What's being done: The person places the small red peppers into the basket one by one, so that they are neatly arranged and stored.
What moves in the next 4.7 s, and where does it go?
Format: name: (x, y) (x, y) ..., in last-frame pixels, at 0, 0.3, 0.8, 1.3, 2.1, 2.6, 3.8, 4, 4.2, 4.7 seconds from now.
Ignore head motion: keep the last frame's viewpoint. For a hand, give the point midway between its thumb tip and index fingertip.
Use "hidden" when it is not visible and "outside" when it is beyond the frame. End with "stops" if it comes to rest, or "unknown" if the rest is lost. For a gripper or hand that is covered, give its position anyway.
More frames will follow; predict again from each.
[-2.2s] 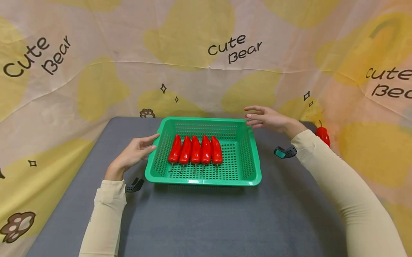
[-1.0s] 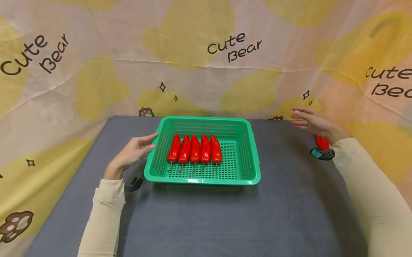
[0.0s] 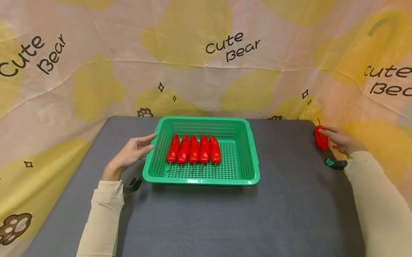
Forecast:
small red pepper: (321, 138) (318, 137) (308, 138) (308, 138) (304, 142) (299, 144) (298, 141) (297, 138) (293, 136) (287, 132)
right hand: (320, 129) (317, 133) (305, 138) (310, 137) (311, 141) (302, 144) (293, 138) (292, 135) (290, 132) (285, 128)

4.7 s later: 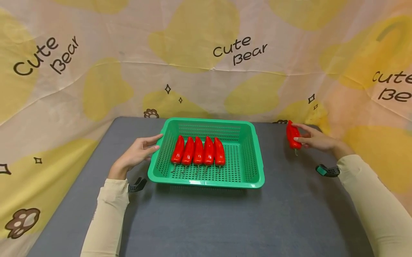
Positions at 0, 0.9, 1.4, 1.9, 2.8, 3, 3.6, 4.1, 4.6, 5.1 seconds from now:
small red pepper: (294, 136) (276, 125) (257, 127) (238, 135) (230, 148) (229, 149) (231, 149) (230, 150) stops
right hand: (291, 132) (275, 119) (256, 122) (235, 131) (224, 145) (224, 147) (225, 150) (221, 151) (222, 149) (225, 141)

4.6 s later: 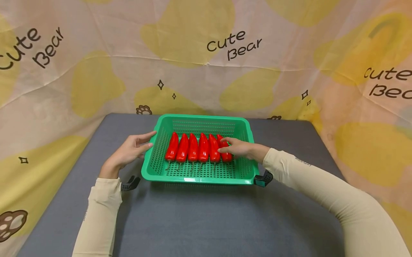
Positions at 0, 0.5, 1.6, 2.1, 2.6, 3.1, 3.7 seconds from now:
right hand: (216, 146) (220, 138) (233, 120) (247, 114) (256, 115) (261, 115) unknown

